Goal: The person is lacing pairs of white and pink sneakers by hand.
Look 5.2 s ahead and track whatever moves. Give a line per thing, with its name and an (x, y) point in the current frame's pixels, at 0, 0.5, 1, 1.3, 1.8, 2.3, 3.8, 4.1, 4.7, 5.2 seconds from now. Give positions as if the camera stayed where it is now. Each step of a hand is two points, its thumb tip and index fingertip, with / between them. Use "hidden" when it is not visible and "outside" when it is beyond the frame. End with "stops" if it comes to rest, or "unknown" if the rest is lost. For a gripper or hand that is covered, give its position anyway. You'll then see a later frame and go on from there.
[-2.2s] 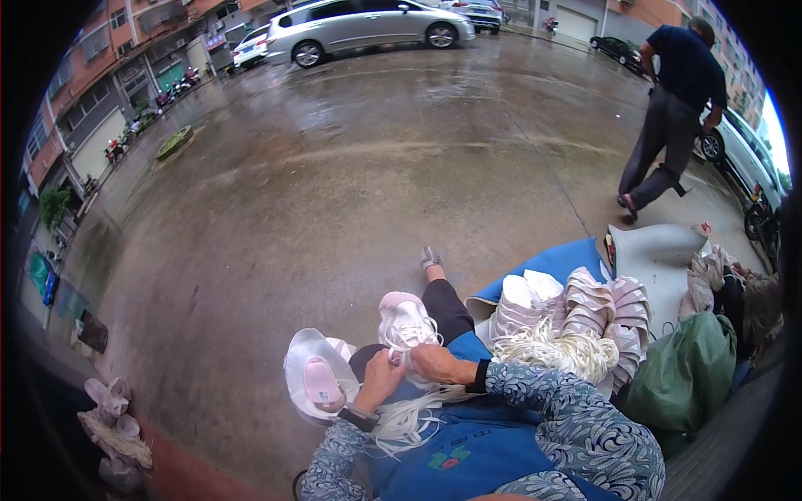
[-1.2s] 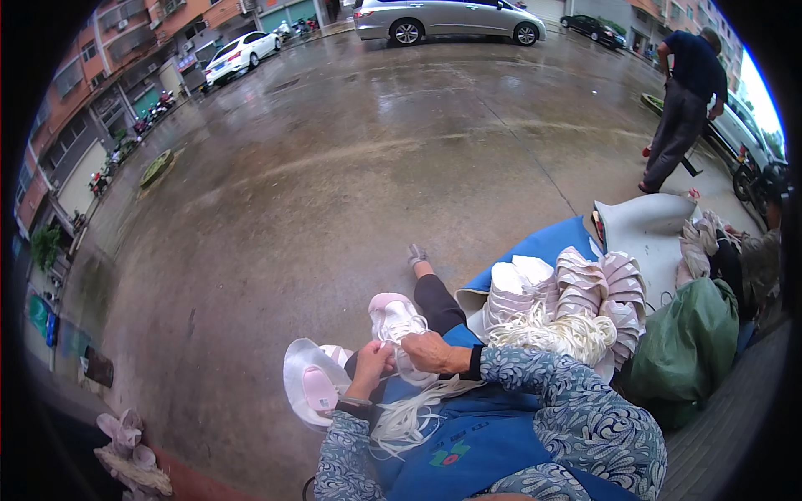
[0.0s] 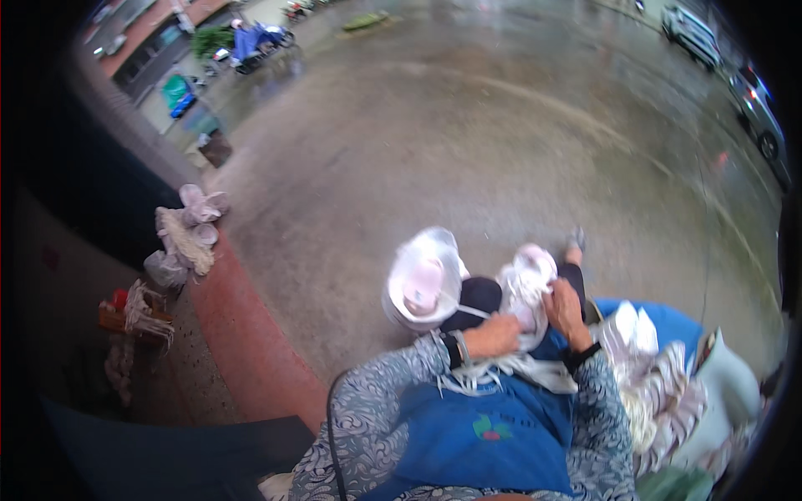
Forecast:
white and pink sneaker upper: (528, 291) (527, 295) (525, 293) (528, 295) (492, 277) (457, 262) stops
white and pink sneaker upper: hidden hidden hidden hidden (523, 296) (523, 291) (497, 279) (485, 282) (496, 293) (511, 296)
left hand: (519, 340)/(517, 334) (508, 345)/(512, 333) (515, 343)/(513, 328) (523, 334)/(511, 334) (438, 244)/(451, 247) (397, 247)/(391, 238) (469, 278)/(465, 274) (455, 282)/(452, 272) (474, 331)/(484, 302) (492, 334)/(507, 306)
right hand: (550, 293)/(552, 289) (550, 320)/(549, 321) (539, 315)/(538, 303) (555, 306)/(549, 297) (533, 315)/(543, 298) (537, 310)/(546, 295) (493, 311)/(505, 290) (491, 306)/(496, 298) (502, 329)/(510, 323) (516, 341)/(525, 338)

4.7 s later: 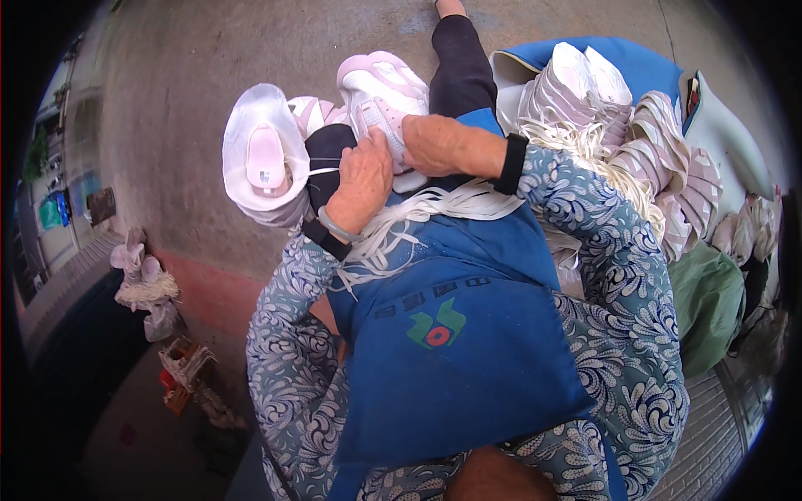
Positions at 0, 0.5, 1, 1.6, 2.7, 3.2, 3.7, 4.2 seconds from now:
white and pink sneaker upper: (381, 115) (403, 105) (408, 110) (401, 110) stops
white flat shoelace: hidden hidden hidden hidden (476, 143) (530, 117) (409, 125) (417, 117)
left hand: (387, 166)/(376, 131) (407, 159)/(404, 122) (398, 162)/(393, 130) (418, 194)/(417, 178) (451, 185)/(446, 182) (415, 137)/(448, 155) (294, 114)/(308, 111) (206, 177)/(214, 169)
right hand: (413, 151)/(420, 138) (443, 149)/(453, 140) (447, 144)/(462, 141) (478, 178)/(480, 172) (507, 118)/(501, 118) (540, 7)/outside (500, 107)/(495, 103) (695, 72)/(686, 64)

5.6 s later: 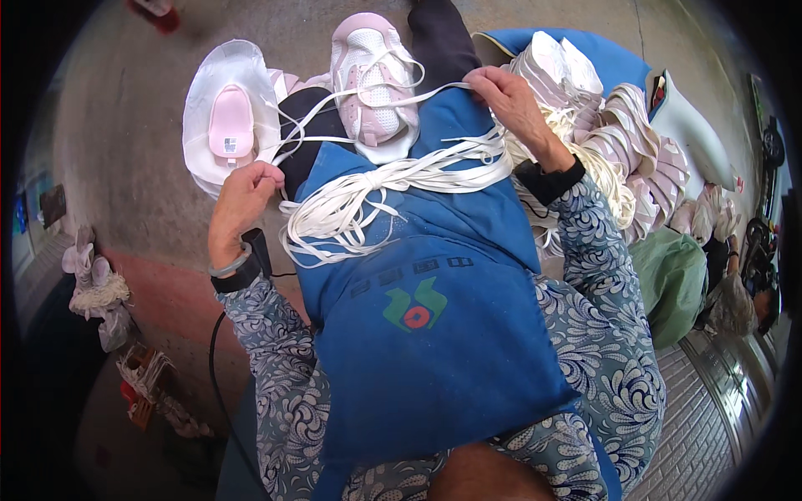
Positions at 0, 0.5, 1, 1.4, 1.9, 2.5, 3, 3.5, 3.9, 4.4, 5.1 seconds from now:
left hand: (277, 176)/(282, 178) (297, 98)/(284, 115) (312, 86)/(309, 83) (333, 81)/(339, 81) (367, 77)/(359, 69) (370, 74)/(362, 67) (368, 74)/(362, 66) (367, 73)/(363, 65) (368, 73)/(362, 67) (367, 72)/(360, 67) (363, 75)/(354, 69)
right hand: (478, 78)/(471, 75) (474, 141)/(471, 127) (430, 60)/(426, 59) (400, 78)/(403, 74) (396, 69)/(396, 65) (389, 65)/(391, 61) (388, 67)/(391, 62) (388, 68)/(391, 64) (388, 70)/(389, 63) (382, 68)/(380, 62) (375, 69)/(377, 63)

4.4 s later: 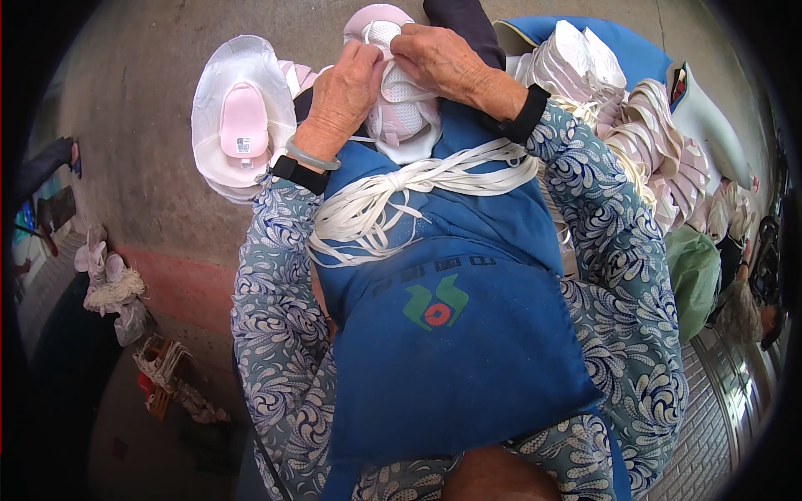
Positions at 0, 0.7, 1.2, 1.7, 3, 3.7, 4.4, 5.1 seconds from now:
white flat shoelace: (390, 75) (389, 79) (387, 80) (385, 79) (393, 69) (383, 78) (379, 67) (368, 89)
left hand: (384, 63)/(376, 57) (380, 65)/(369, 59) (378, 75)/(363, 71) (372, 70)/(361, 63) (377, 69)/(367, 66) (348, 69)/(343, 77) (325, 64)/(334, 57) (367, 77)/(382, 82)
right hand: (401, 59)/(398, 52) (392, 59)/(395, 53) (393, 57)/(390, 50) (395, 59)/(389, 51) (409, 57)/(411, 49) (414, 45)/(411, 40) (331, 138)/(335, 144) (365, 54)/(362, 58)

